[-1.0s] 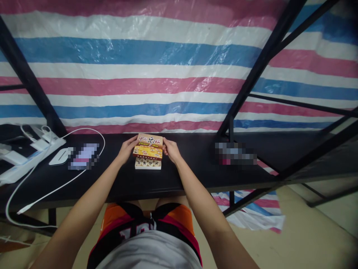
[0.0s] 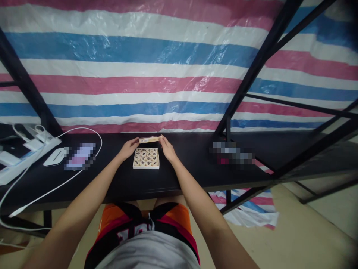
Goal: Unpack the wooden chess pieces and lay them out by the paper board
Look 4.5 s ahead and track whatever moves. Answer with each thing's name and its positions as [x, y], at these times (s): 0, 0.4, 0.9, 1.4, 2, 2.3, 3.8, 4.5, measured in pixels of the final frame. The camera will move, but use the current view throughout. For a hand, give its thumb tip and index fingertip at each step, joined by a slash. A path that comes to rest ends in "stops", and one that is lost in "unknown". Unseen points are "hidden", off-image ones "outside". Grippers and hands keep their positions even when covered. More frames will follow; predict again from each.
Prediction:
left hand: [140, 143]/[140, 137] [139, 145]/[140, 141] [139, 147]/[140, 149] stops

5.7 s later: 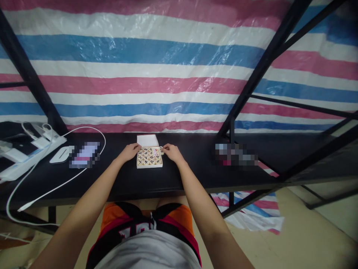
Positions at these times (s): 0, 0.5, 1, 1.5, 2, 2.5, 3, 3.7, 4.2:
round wooden chess piece: hidden [159, 155] [169, 153] [164, 156] stops
round wooden chess piece: hidden hidden hidden hidden hidden hidden [157, 160] [167, 149] [165, 149]
right hand: [162, 149]/[162, 149] [158, 157]/[157, 156] [169, 151]/[170, 151] [165, 150]/[166, 155] [159, 157]/[160, 157] [157, 156]/[158, 155] [157, 163]/[156, 159] [170, 151]/[166, 149] [169, 150]/[163, 147]

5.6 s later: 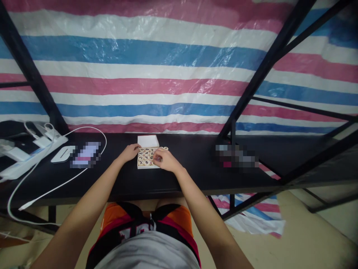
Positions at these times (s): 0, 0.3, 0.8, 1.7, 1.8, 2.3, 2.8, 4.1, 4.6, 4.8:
round wooden chess piece: hidden [153, 158] [164, 146] [166, 151] stops
round wooden chess piece: hidden hidden hidden hidden hidden [152, 161] [170, 157] stops
right hand: [154, 161]/[154, 160] [151, 160]/[153, 159] [164, 148]/[165, 147] [163, 152]/[162, 151] [156, 159]/[155, 157] [152, 164]/[152, 163] [171, 157]/[171, 157] [152, 162]/[152, 155] [150, 164]/[149, 160] [150, 164]/[149, 163]

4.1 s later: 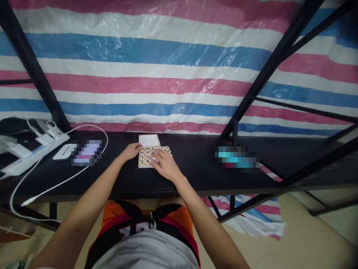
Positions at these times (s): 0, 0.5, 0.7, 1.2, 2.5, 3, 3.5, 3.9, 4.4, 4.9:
round wooden chess piece: hidden hidden hidden [153, 157] [176, 155] stops
round wooden chess piece: hidden hidden hidden hidden hidden hidden hidden [154, 149] [167, 144] [173, 151]
right hand: [153, 161]/[152, 154] [151, 163]/[150, 160] [151, 164]/[150, 162] [152, 162]/[149, 161] [178, 158]/[173, 153] [179, 159]/[172, 153] [177, 159]/[171, 153] [157, 153]/[152, 149] [167, 147]/[165, 143] [175, 152]/[171, 149]

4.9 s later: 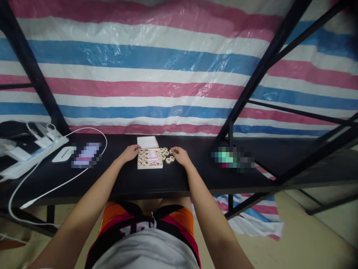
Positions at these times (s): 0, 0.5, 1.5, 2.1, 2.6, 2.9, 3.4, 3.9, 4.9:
round wooden chess piece: hidden hidden hidden hidden hidden [144, 161] [175, 147] [170, 148] [169, 149]
right hand: [174, 153]/[169, 150] [174, 158]/[168, 149] [173, 158]/[167, 149] [163, 156]/[159, 151] [146, 164]/[145, 160] [146, 164]/[143, 161] [175, 147]/[175, 148] [173, 146]/[168, 148] [149, 162]/[149, 161]

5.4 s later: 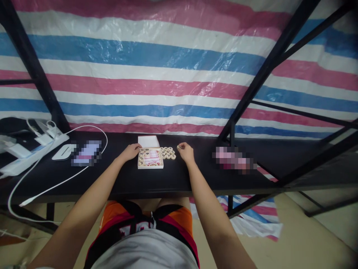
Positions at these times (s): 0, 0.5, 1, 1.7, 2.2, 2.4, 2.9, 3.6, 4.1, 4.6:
round wooden chess piece: hidden hidden hidden hidden hidden [152, 154] [182, 148] [177, 153] stops
right hand: [178, 147]/[177, 146] [174, 150]/[174, 149] [175, 148]/[174, 149] [156, 155]/[153, 153] [151, 160]/[148, 158] [153, 157]/[151, 156] [180, 147]/[181, 146] [180, 149]/[179, 151] [157, 153]/[156, 153] [149, 154]/[146, 153]

